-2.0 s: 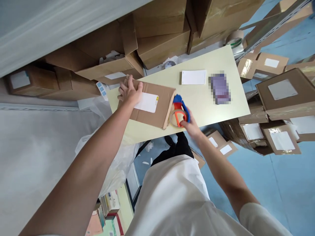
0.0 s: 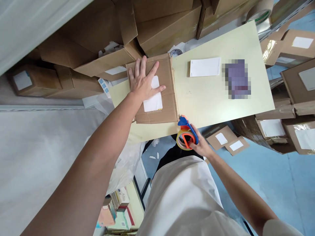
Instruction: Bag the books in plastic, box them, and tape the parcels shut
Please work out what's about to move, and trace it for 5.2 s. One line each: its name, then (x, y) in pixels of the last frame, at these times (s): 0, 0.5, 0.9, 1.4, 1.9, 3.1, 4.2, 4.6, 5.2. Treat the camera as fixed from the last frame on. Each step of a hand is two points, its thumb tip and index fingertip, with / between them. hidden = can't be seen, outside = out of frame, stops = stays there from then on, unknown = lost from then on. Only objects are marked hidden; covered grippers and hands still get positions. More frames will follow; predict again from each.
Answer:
small cardboard parcel with white labels: (153, 90) (156, 89) (147, 89) (145, 90) (144, 90) (140, 97) (138, 111) (147, 107) (136, 103)
blue and orange tape dispenser: (187, 133) (196, 86) (185, 78) (192, 119) (201, 116) hidden hidden hidden hidden
left hand: (163, 89)/(158, 63) (145, 97)/(128, 77) (172, 87)/(164, 60) (171, 91)/(162, 62) (157, 84)/(143, 60) (132, 111)/(116, 100) (126, 116)/(121, 107) (132, 113)/(128, 105) (148, 94)/(141, 78)
right hand: (189, 142)/(189, 122) (193, 100)/(192, 84) (188, 89)/(181, 75) (200, 126)/(187, 112) (208, 122)/(198, 107) unknown

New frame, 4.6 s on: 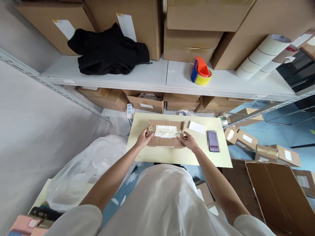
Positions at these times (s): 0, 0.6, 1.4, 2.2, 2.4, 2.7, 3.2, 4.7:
white adhesive label: hidden hidden (195, 127) (194, 120) (191, 121) (191, 122) (189, 122) (173, 139)
stack of white labels: (197, 127) (197, 127) (197, 127) (202, 122) (203, 123) (202, 123) (200, 126) (197, 127)
left hand: (152, 134)/(150, 129) (172, 128)/(172, 120) (188, 125)/(187, 126) (191, 114)/(192, 113) (199, 122)/(200, 121) (198, 122)/(197, 125) (195, 120)/(194, 121) (163, 140)/(160, 139)
right hand: (178, 139)/(181, 132) (191, 137)/(190, 135) (196, 135)/(191, 135) (202, 123)/(199, 125) (200, 123)/(198, 126) (200, 124)/(199, 127) (198, 127)/(196, 121) (163, 147)/(159, 141)

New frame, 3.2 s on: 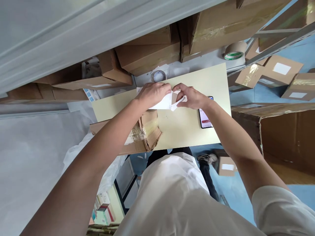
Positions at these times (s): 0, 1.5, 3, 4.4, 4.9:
white adhesive label: (158, 100) (78, 206) (91, 209) (138, 148) (107, 182)
left hand: (169, 92)/(168, 93) (75, 197)/(81, 183) (78, 211)/(95, 198) (56, 99)/(58, 91) (106, 186)/(110, 183)
right hand: (175, 105)/(172, 92) (79, 209)/(60, 210) (86, 208)/(95, 195) (148, 166)/(154, 157) (105, 200)/(116, 180)

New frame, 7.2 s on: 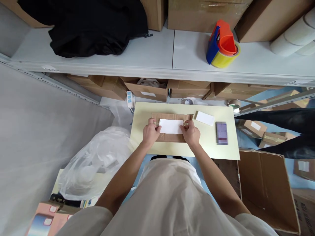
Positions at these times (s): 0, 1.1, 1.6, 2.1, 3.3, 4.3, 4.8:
small cardboard parcel with white labels: (171, 127) (171, 127) (171, 127) (171, 127) (170, 128) (215, 174) outside
white adhesive label: (171, 127) (170, 126) (171, 125) (171, 125) (170, 127) (216, 171) outside
left hand: (159, 127)/(156, 121) (165, 131)/(166, 120) (167, 144)/(169, 128) (169, 142)/(169, 126) (165, 140)/(162, 125) (207, 152)/(201, 148) (299, 223)/(297, 206)
right hand: (182, 127)/(184, 123) (169, 133)/(170, 122) (165, 141)/(167, 127) (166, 138)/(170, 126) (173, 139)/(177, 128) (232, 186)/(224, 193) unknown

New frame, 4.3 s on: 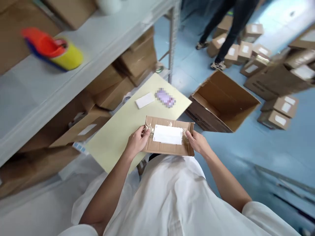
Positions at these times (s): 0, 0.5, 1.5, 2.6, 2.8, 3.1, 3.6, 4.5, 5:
small cardboard parcel with white labels: (169, 136) (263, 109) hidden hidden hidden hidden hidden hidden hidden
white adhesive label: (168, 134) (250, 118) hidden hidden hidden hidden hidden hidden hidden
left hand: (149, 130)/(149, 129) (228, 111)/(224, 100) (142, 153)/(138, 146) outside outside outside outside outside outside

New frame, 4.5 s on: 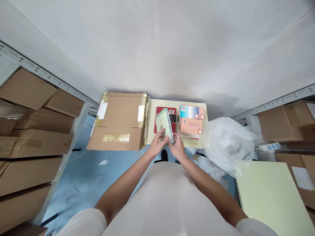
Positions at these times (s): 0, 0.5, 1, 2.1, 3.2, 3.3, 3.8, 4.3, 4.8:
light green book: (165, 125) (180, 132) (234, 169) outside outside outside outside outside outside
left hand: (167, 136)/(163, 129) (172, 142)/(171, 132) (218, 170)/(217, 156) (280, 197)/(271, 191) (310, 212)/(292, 199) (310, 212)/(291, 200) (308, 211)/(297, 205) (299, 206)/(286, 199) outside
right hand: (167, 140)/(170, 134) (178, 150)/(177, 139) (259, 169)/(247, 163) outside outside outside outside outside outside

